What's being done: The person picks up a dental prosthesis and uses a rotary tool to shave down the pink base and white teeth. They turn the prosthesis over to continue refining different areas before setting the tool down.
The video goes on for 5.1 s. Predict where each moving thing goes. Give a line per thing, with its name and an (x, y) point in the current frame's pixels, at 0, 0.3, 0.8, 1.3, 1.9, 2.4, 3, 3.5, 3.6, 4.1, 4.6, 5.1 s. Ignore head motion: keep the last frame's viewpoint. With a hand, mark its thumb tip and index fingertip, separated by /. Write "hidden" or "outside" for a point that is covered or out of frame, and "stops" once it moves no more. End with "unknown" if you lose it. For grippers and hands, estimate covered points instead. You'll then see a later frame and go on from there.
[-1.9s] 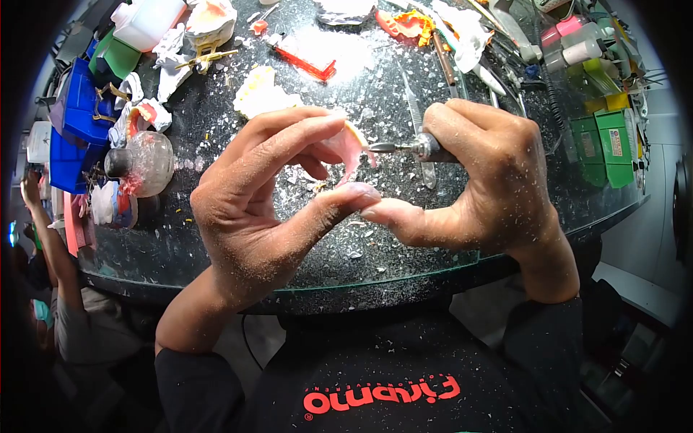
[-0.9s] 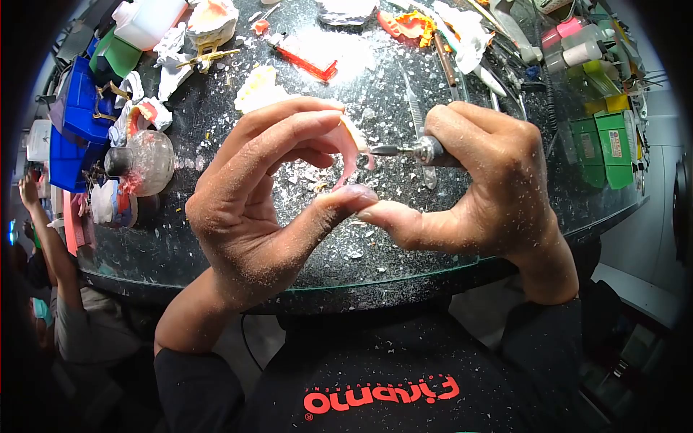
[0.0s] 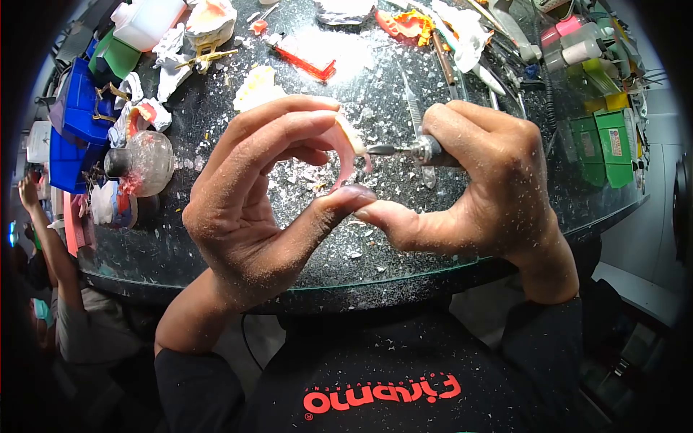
pink partial denture with white teeth: (346, 145) (345, 145) (347, 146) (347, 149) (349, 151) (348, 150) (345, 149) (370, 166) (367, 175) (360, 163) (366, 165) (370, 170)
rotary handpiece with metal bur: (429, 150) (426, 153) (426, 153) (426, 162) (426, 159) (426, 166) (423, 160) (443, 188) (449, 212) (437, 129) (430, 161) (430, 165)
left hand: (350, 197)/(322, 110) (357, 203)/(316, 108) (360, 210)/(317, 107) (359, 210)/(317, 110) (361, 210)/(319, 114) (359, 209)/(322, 113) (352, 186)/(325, 110) (373, 214)/(352, 107) (359, 217)/(369, 129) (367, 210)/(357, 110) (365, 206)/(369, 128) (366, 208)/(373, 132)
right hand: (379, 213)/(440, 150) (379, 215)/(436, 154) (379, 216)/(436, 154) (382, 219)/(437, 155) (381, 218)/(434, 151) (381, 222)/(435, 159) (380, 204)/(444, 167) (384, 187)/(395, 132) (385, 191)/(385, 138) (386, 208)/(417, 116) (379, 217)/(457, 168) (382, 223)/(458, 172)

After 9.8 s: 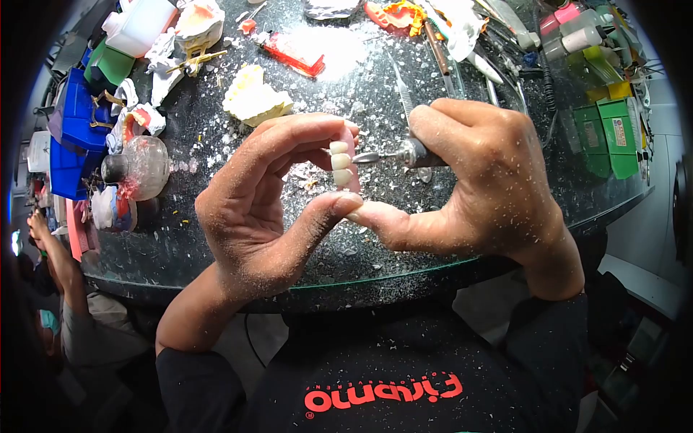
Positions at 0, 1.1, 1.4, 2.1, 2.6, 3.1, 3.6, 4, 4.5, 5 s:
rotary handpiece with metal bur: (416, 154) (415, 161) (419, 157) (415, 160) (415, 159) (417, 155) (419, 151) (417, 157) (415, 170) (419, 161)
left hand: (347, 203)/(327, 115) (345, 198)/(319, 113) (346, 198)/(320, 114) (347, 195)/(316, 116) (346, 190)/(311, 115) (345, 189)/(310, 116) (344, 191)/(309, 114) (346, 195)/(314, 115) (346, 197)/(317, 112) (351, 201)/(326, 115)

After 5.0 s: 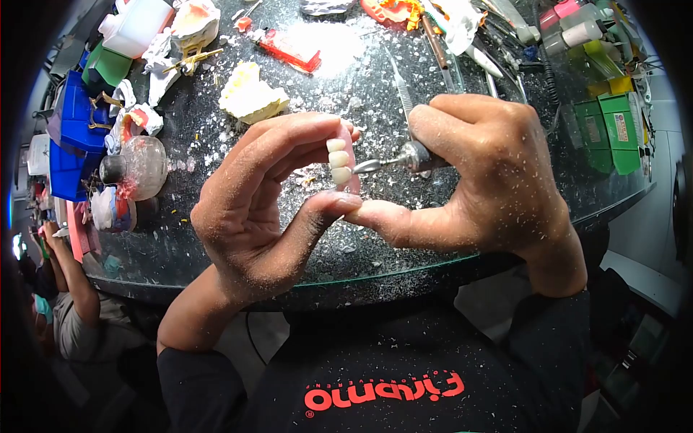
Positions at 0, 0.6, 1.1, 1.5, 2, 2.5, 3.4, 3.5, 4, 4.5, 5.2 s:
pink partial denture with white teeth: (342, 158) (342, 159) (337, 165) (339, 172) (341, 176) (318, 152) (330, 191) (330, 191) (330, 190) (324, 185) (325, 185)
rotary handpiece with metal bur: (417, 156) (414, 170) (414, 160) (413, 172) (414, 153) (405, 110) (397, 167) (396, 169) (396, 176) (403, 169) (395, 182)
left hand: (346, 197)/(320, 110) (344, 196)/(317, 109) (349, 215)/(317, 105) (349, 222)/(325, 110) (355, 231)/(329, 110) (263, 126)/(346, 120) (307, 134)/(352, 175) (303, 130)/(352, 171) (294, 131)/(359, 166) (283, 122)/(357, 162) (284, 119)/(360, 162)
right hand: (379, 209)/(444, 160) (378, 214)/(443, 164) (373, 222)/(442, 166) (372, 226)/(437, 173) (374, 225)/(434, 162) (380, 152)/(397, 103) (370, 217)/(423, 165) (370, 216)/(422, 165) (367, 221)/(423, 167) (370, 224)/(424, 164) (373, 217)/(418, 174)

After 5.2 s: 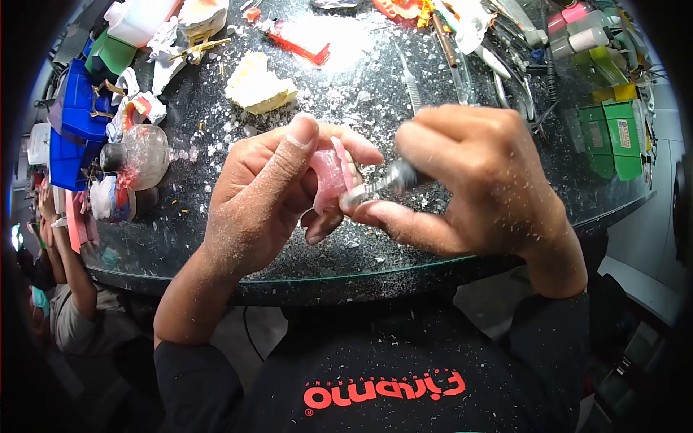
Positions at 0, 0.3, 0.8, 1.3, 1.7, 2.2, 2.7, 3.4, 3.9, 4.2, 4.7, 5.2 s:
pink partial denture with white teeth: (334, 176) (336, 161) (349, 168) (349, 175) (350, 176) (350, 176) (349, 166) (355, 158) (336, 146) (337, 147) (339, 148) (342, 149)
rotary handpiece with metal bur: (403, 176) (420, 148) (412, 159) (409, 171) (408, 172) (410, 178) (424, 168) (424, 225) (425, 144) (422, 145) stops
left hand: (295, 107)/(369, 155) (282, 105)/(361, 125) (323, 136)/(364, 138) (330, 145)/(363, 148) (333, 145)/(365, 151) (329, 139)/(366, 150) (310, 124)/(364, 132) (370, 209)/(361, 103) (351, 179)/(343, 110) (352, 181)/(350, 114) (342, 181)/(350, 119) (341, 182)/(356, 117)
right hand: (380, 211)/(426, 169) (384, 200)/(433, 147) (391, 191)/(437, 149) (387, 201)/(437, 155) (382, 201)/(440, 161) (381, 206)/(435, 164) (379, 199)/(425, 153) (384, 186)/(382, 150) (379, 201)/(453, 146) (375, 199)/(452, 150) stops

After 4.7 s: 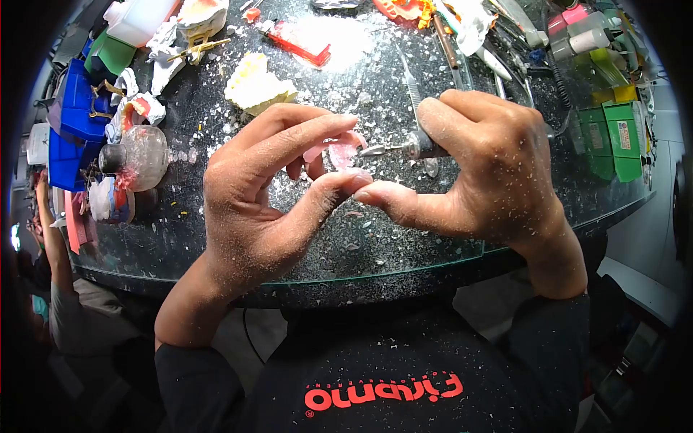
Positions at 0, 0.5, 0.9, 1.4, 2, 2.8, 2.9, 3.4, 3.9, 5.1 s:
pink partial denture with white teeth: (340, 150) (344, 152) (346, 155) (348, 159) (344, 155) (333, 154) (333, 154) (347, 157) (350, 161) (373, 150)
rotary handpiece with metal bur: (423, 145) (420, 148) (418, 152) (420, 142) (417, 149) (417, 147) (418, 142) (417, 153) (421, 145) (445, 226)
left hand: (343, 184)/(351, 121) (342, 185)/(358, 120) (347, 183)/(360, 120) (349, 186)/(363, 129) (348, 183)/(358, 127) (337, 178)/(343, 130) (337, 179)/(344, 130) (344, 187)/(360, 126) (348, 191)/(364, 130) (375, 219)/(363, 103)
right hand: (375, 202)/(453, 152) (375, 202)/(450, 153) (376, 204)/(449, 153) (382, 202)/(446, 146) (380, 199)/(448, 156) (373, 197)/(445, 155) (373, 197)/(446, 154) (376, 206)/(449, 156) (381, 207)/(452, 155) (404, 222)/(378, 163)

